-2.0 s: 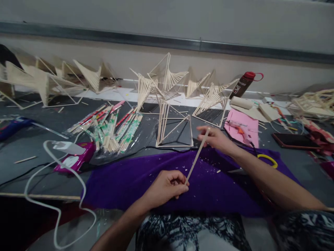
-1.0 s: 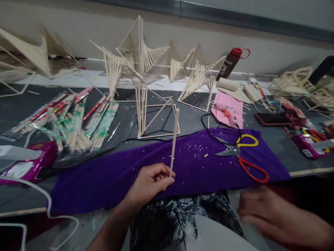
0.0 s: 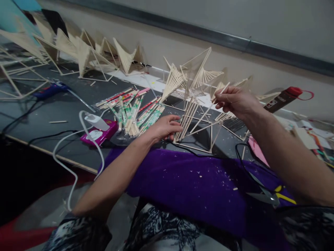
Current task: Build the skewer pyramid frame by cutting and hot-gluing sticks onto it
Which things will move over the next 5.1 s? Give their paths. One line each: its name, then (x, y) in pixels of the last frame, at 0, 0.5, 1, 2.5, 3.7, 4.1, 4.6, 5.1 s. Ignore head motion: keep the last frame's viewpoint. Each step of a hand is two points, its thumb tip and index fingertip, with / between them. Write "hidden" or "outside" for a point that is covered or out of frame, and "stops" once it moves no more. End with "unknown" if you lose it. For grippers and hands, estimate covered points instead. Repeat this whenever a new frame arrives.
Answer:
wooden skewer stick: (210, 108) (195, 119) (193, 120) (190, 115) (202, 115) (197, 119) (196, 117) (197, 115)
left hand: (184, 130)/(181, 120) (185, 137)/(188, 131) (186, 137)/(187, 132) (184, 116)/(183, 115) (183, 134)/(184, 127) (184, 138)/(187, 131) stops
right hand: (215, 96)/(217, 97) (203, 103)/(205, 103) (201, 106)/(202, 106) (201, 113)/(205, 116) (212, 98)/(215, 101) (205, 99)/(208, 102) stops

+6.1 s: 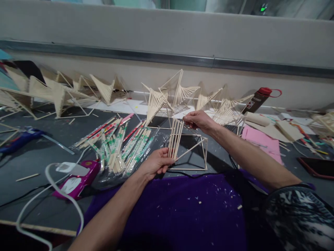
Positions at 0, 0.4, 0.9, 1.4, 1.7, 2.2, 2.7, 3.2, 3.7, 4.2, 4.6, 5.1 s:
wooden skewer stick: (180, 138) (179, 138) (179, 139) (179, 139) (179, 140) (179, 140) (179, 140) (179, 141) (180, 140) (179, 139) (180, 140) (222, 107)
left hand: (177, 161)/(176, 155) (177, 161)/(176, 155) (177, 161)/(177, 155) (177, 161)/(176, 154) (178, 162)/(177, 155) (178, 162)/(176, 156) (178, 162)/(177, 156) (178, 162)/(177, 155) (178, 162)/(177, 156) (178, 162)/(177, 157) (178, 162)/(177, 156) (167, 156)/(164, 145)
right hand: (183, 119)/(186, 122) (182, 121)/(186, 124) (182, 122)/(186, 125) (181, 123)/(187, 125) (182, 122)/(187, 125) (181, 122)/(186, 126) (181, 122)/(186, 126) (181, 122)/(186, 126) (181, 123)/(186, 126) (181, 123)/(186, 126) (182, 121)/(188, 125) (236, 95)/(240, 104)

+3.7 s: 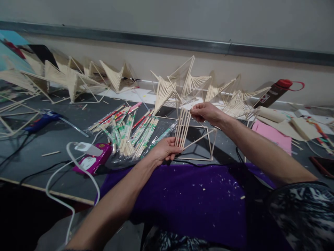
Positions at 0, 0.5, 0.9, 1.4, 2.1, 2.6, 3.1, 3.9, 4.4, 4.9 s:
wooden skewer stick: (187, 130) (187, 129) (187, 130) (237, 96) outside (235, 196) (216, 177) (217, 182) (217, 186) (217, 182)
scissors with red and yellow handles: hidden hidden hidden (288, 200) (288, 200) (288, 200) (288, 199) outside outside (277, 165)
left hand: (184, 150)/(183, 145) (185, 151)/(183, 146) (184, 150)/(183, 145) (174, 143)/(172, 133) outside/(269, 246) (254, 192)/(246, 187) (228, 173)/(223, 169) (231, 178)/(225, 174) (230, 181)/(225, 177) (228, 177)/(224, 173)
right hand: (189, 112)/(194, 116) (189, 112)/(194, 116) (190, 111)/(196, 115) (255, 81)/(258, 92) outside outside (309, 203)/(295, 193) outside unknown

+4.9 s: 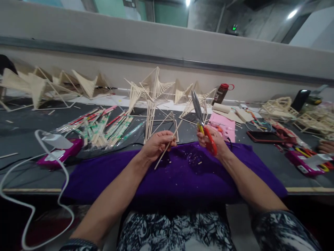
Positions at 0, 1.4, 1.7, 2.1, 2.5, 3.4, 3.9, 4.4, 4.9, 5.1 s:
wooden skewer stick: (169, 145) (163, 152) (163, 151) (159, 151) (160, 149) (162, 145) (163, 146) (173, 155) (178, 160) (177, 159)
scissors with red and yellow handles: (202, 125) (188, 145) (187, 144) (187, 144) (187, 145) (195, 137) (218, 165) (224, 166) stops
left hand: (175, 139)/(174, 139) (173, 145)/(174, 141) (175, 144)/(175, 138) (176, 140)/(173, 139) (175, 139)/(174, 139) (168, 130)/(169, 131) (163, 127)/(167, 128) (170, 131)/(172, 134) (179, 140)/(179, 143) (179, 139)/(179, 141)
right hand: (201, 139)/(200, 132) (189, 154)/(189, 148) (190, 152)/(191, 149) (187, 154)/(190, 147) (187, 158)/(189, 147) (193, 149)/(196, 141) (225, 170)/(221, 161) (235, 168)/(230, 162) (178, 160)/(178, 159) (176, 155)/(177, 156)

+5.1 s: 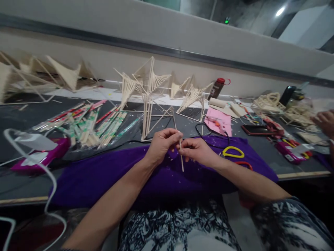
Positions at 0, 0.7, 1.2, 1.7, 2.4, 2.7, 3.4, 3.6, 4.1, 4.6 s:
wooden skewer stick: (181, 155) (182, 141) (181, 142) (181, 145) (172, 139) (173, 140) (175, 141) stops
pink hot glue gun: (217, 123) (220, 123) (239, 109) (235, 94) (210, 119) (208, 120) stops
left hand: (182, 134)/(181, 136) (185, 136)/(186, 134) (185, 136)/(185, 134) (185, 139)/(187, 138) (175, 130)/(177, 131) (176, 130)/(179, 132) (176, 131)/(180, 133) stops
right hand: (180, 151)/(180, 152) (222, 122)/(225, 127) (240, 114)/(238, 117) (229, 119)/(225, 106) (209, 132)/(200, 129) (211, 127)/(200, 132) (208, 127)/(201, 134) stops

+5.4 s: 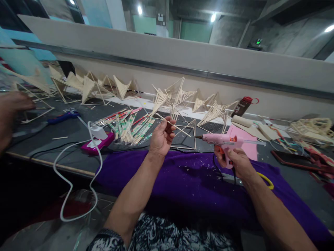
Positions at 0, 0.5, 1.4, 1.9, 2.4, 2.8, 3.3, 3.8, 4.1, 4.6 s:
wooden skewer stick: (174, 125) (175, 127) (175, 126) (179, 127) (184, 131) (186, 136) (187, 129) (189, 106) (180, 110) (176, 122)
pink hot glue gun: (224, 142) (223, 143) (225, 142) (266, 123) (247, 140) (239, 144) stops
left hand: (166, 120)/(169, 119) (168, 121)/(170, 120) (169, 121)/(171, 120) (174, 122)/(177, 122) (181, 125)/(183, 124) (184, 128)/(187, 129) (189, 126)/(191, 126) (169, 124)/(169, 122) (171, 132)/(172, 131) (171, 136)/(172, 134)
right hand: (226, 150)/(219, 155) (220, 151)/(220, 160) (226, 150)/(219, 157) (265, 123)/(258, 126) (247, 138)/(249, 143) (240, 140)/(241, 141) (187, 133)/(186, 134) (186, 104)/(190, 107) (180, 108)/(183, 108) (177, 117)/(179, 118)

